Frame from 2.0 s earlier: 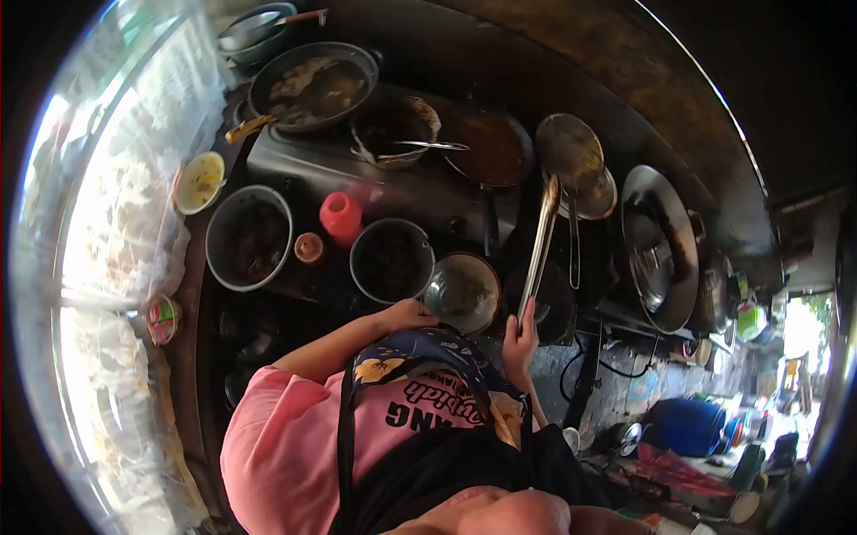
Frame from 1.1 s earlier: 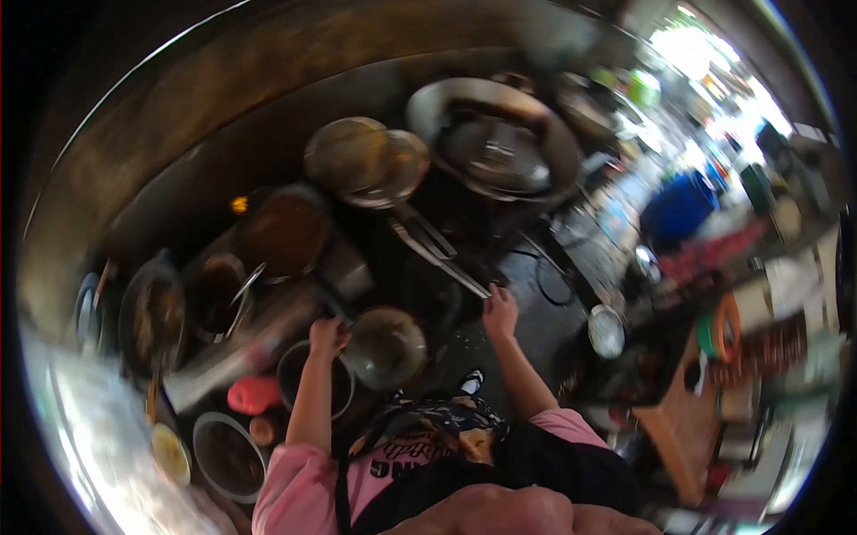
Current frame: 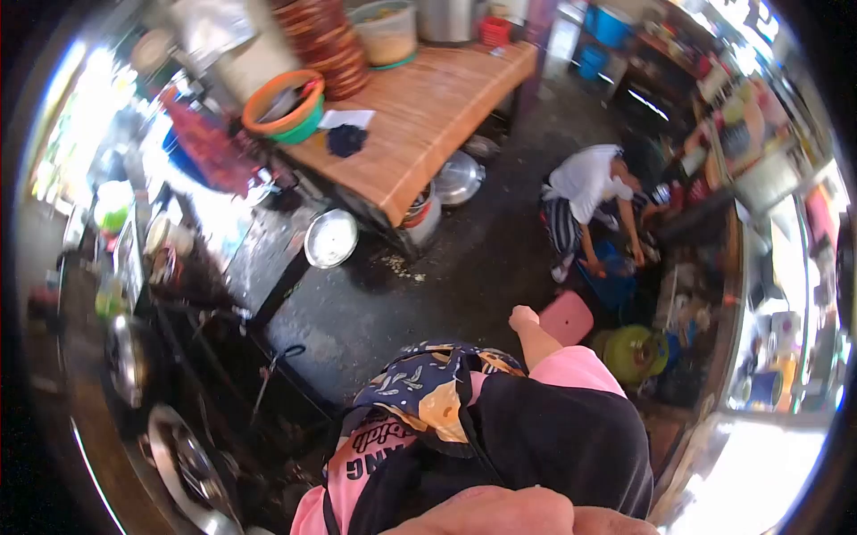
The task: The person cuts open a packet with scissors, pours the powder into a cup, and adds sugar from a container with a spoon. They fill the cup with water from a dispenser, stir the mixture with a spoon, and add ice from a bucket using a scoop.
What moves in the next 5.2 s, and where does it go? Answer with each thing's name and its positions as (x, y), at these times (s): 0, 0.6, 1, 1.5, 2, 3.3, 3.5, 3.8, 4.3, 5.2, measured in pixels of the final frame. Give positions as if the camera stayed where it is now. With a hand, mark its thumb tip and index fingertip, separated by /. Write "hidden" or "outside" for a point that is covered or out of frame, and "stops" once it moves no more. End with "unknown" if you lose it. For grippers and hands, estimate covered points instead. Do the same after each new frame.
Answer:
left hand: (377, 381)/(376, 378) (393, 253)/(391, 251) (471, 179)/(470, 177) (512, 137)/(511, 138) (522, 92)/(518, 95) (599, 69)/(597, 70) (616, 60)/(615, 62) (620, 61)/(619, 63) (626, 54)/(624, 55) (671, 36)/(672, 39)
right hand: (512, 314)/(514, 316) (544, 271)/(547, 274) (569, 280)/(569, 286) (571, 178)/(571, 182) (589, 137)/(589, 142) (644, 120)/(644, 123) (652, 102)/(652, 106) (673, 67)/(673, 69) (721, 52)/(724, 52) (731, 54)/(732, 54)

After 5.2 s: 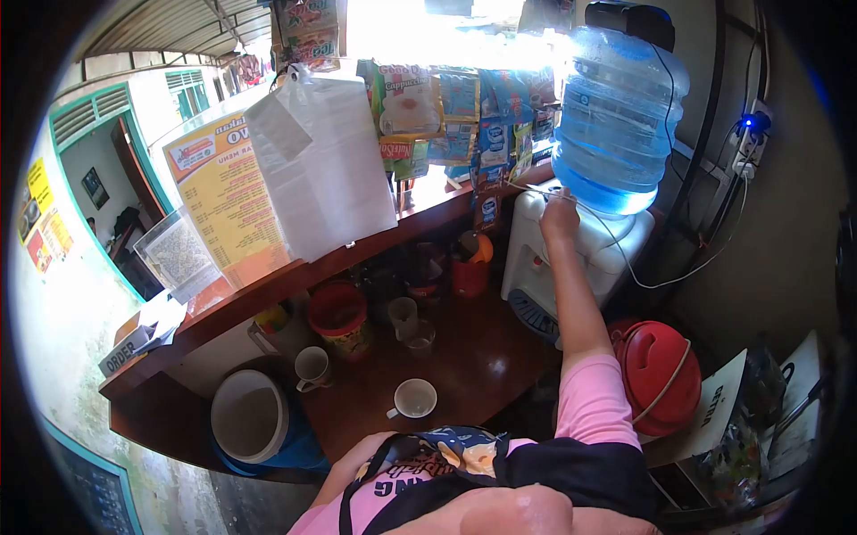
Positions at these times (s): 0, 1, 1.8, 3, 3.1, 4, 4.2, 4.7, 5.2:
black-handled scissors: (558, 194) (438, 391) (441, 395) (444, 397) stops
left hand: (397, 446)/(404, 438) (452, 401)/(453, 390) (462, 410)/(442, 380) (464, 420)/(443, 385) (462, 420)/(441, 385) (468, 418)/(457, 385) (471, 418)/(458, 384) (474, 415)/(456, 393) (473, 415)/(457, 396)
right hand: (554, 206)/(554, 197) (449, 411)/(443, 401) (443, 420)/(442, 383) (447, 420)/(452, 389) (447, 418)/(451, 391) (451, 420)/(442, 408) (454, 421)/(450, 408) (452, 422)/(445, 402) (445, 416)/(442, 407)

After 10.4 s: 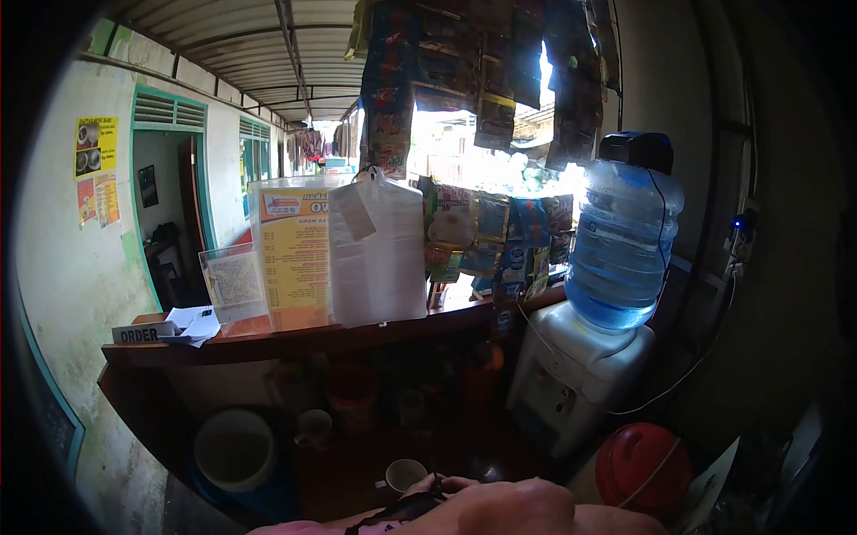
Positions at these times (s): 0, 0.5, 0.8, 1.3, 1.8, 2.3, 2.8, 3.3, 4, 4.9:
black-handled scissors: (437, 481) (436, 481) (436, 481) (434, 486) (436, 485) (437, 487) (440, 490) (443, 493) (487, 494) (506, 494)
right hand: (434, 497)/(436, 485) (434, 496)/(434, 486) (433, 499)/(435, 487) (432, 496)/(434, 488) (436, 498)/(435, 489) (438, 501)/(436, 490) (439, 502)/(440, 491) (442, 506)/(442, 497) (480, 494)/(484, 486) (499, 498)/(505, 494)

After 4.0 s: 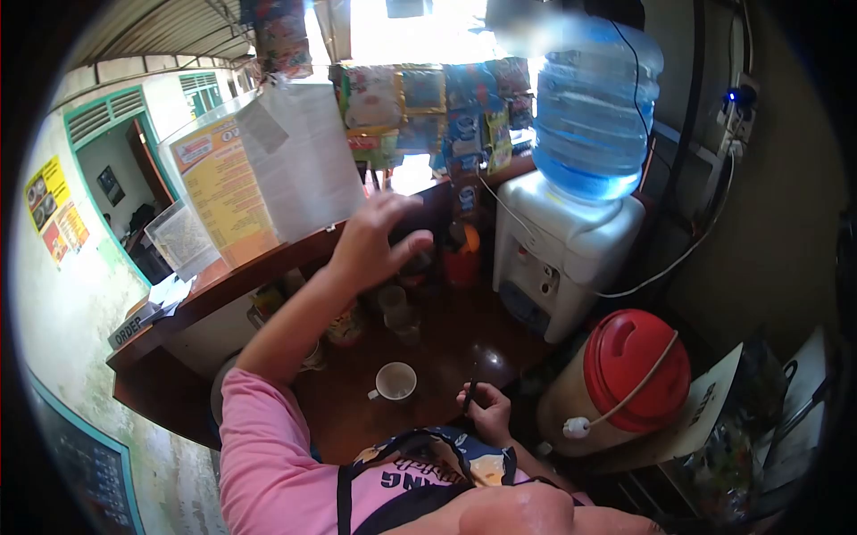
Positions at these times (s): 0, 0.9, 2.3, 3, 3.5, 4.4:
black-handled scissors: (469, 397) (494, 392) (488, 378) (487, 388) (484, 398) (485, 410)
strip of light blue sachets with gold edges: (423, 110) (423, 110) (423, 110) (423, 110) (422, 101) (456, 100)
left hand: (429, 240)/(417, 205) (500, 122)/(481, 111) (523, 132)/(502, 128) (514, 111)/(491, 75) (473, 128)/(431, 98) (471, 131)/(452, 90)
right hand: (461, 398)/(465, 388) (487, 398)/(494, 392) (481, 386)/(489, 377) (482, 397)/(485, 388) (478, 404)/(485, 398) (479, 417)/(486, 410)

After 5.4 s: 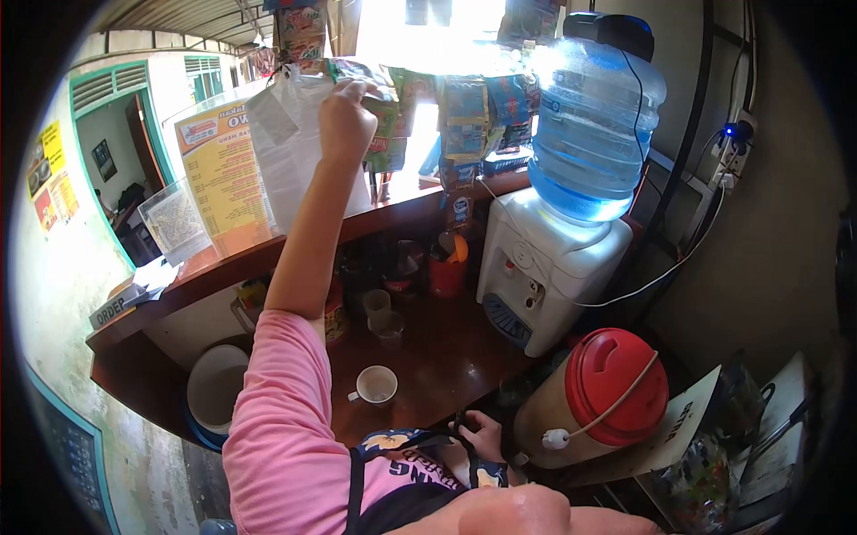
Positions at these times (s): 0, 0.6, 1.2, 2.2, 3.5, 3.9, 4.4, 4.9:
black-handled scissors: (459, 417) (457, 416) (459, 417) hidden hidden hidden hidden (465, 365)
strip of cappuccino sachets: (363, 79) (349, 89) stops
left hand: (358, 107)/(375, 90) (475, 181)/(456, 147) (517, 197)/(499, 146) (528, 418)/(545, 395) (430, 16)/(426, 9) outside (462, 9)/outside (478, 208)/(473, 130)
right hand: (459, 425)/(461, 416) (453, 422)/(458, 414) (454, 423)/(460, 414) (446, 417)/(446, 409) (448, 398)/(454, 388) (444, 393)/(450, 382) (441, 385)/(446, 375) (450, 380)/(455, 371)

